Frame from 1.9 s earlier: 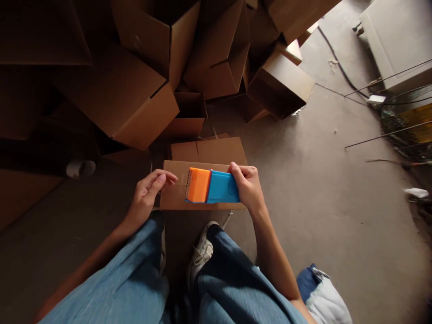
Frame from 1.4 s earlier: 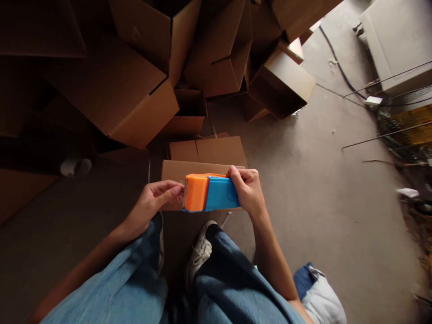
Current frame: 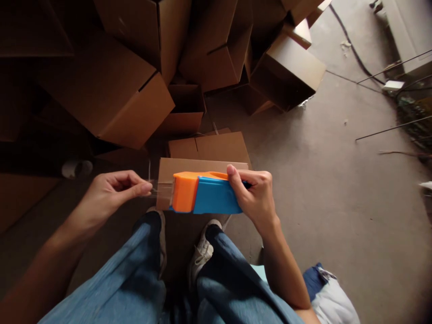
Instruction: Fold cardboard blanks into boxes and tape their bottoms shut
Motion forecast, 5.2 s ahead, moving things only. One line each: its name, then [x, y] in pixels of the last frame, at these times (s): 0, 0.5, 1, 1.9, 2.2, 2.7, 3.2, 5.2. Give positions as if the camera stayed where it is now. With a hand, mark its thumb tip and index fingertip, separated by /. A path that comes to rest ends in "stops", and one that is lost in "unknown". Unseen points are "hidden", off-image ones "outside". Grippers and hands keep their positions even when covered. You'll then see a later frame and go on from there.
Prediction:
orange and blue tape dispenser: [205, 193] [230, 190] [230, 194] [239, 194] [236, 191] [235, 195] [225, 194] [199, 188]
right hand: [226, 167]/[239, 197] [249, 163]/[267, 191] [248, 166]/[260, 193] [257, 166]/[266, 192] [255, 164]/[264, 190] [252, 167]/[261, 192] [245, 168]/[260, 193] [215, 165]/[216, 177]

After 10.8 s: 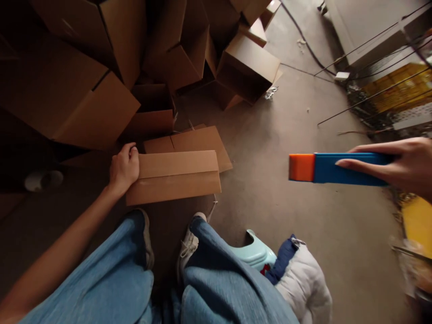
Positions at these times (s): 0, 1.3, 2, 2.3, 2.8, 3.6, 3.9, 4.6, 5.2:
brown cardboard box: [174, 176] hidden [169, 195] [170, 196] [170, 198] [171, 198] [168, 196] [169, 196] [171, 179]
orange and blue tape dispenser: [334, 168] [219, 181] [224, 196] [223, 196] [221, 194] [226, 194] [227, 156] [212, 150] [212, 150]
right hand: [348, 164]/[350, 153] [221, 176]/[233, 179] [218, 206]/[224, 200] [214, 204]/[222, 200] [216, 195]/[220, 199] [214, 193]/[216, 194] [228, 159]/[232, 160] [222, 177]/[219, 173] [208, 178]/[210, 171]

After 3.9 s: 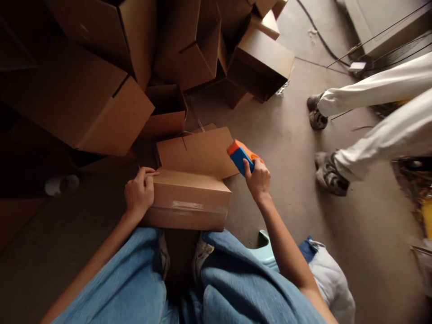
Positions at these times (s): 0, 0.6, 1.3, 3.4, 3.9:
brown cardboard box: [186, 201] [187, 201] [188, 183] [179, 169] [178, 168]
orange and blue tape dispenser: [242, 157] [226, 152] stops
right hand: [243, 161]/[247, 162] [239, 180]/[233, 174] [229, 183]/[227, 174] [209, 163]/[226, 148] [202, 140]/[206, 129]

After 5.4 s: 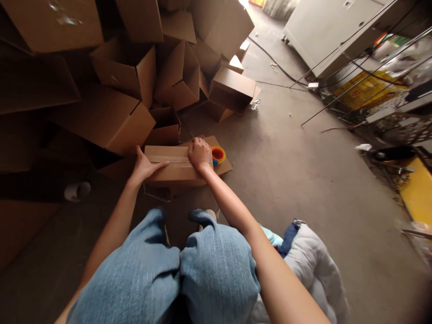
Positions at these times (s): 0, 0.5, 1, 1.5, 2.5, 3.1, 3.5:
left hand: [168, 162]/[141, 143] [158, 162]/[146, 145] [160, 158]/[159, 160] [159, 157]/[159, 162] [155, 158]/[158, 164] stops

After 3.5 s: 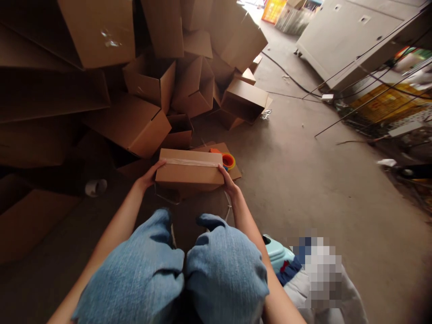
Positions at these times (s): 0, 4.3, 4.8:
brown cardboard box: [190, 170] [189, 200] [186, 200]
left hand: [166, 160]/[169, 166] [104, 75]/[73, 68] [145, 189]/[140, 188]
right hand: [217, 163]/[209, 167] [212, 203]/[223, 186] [211, 203]/[212, 198]

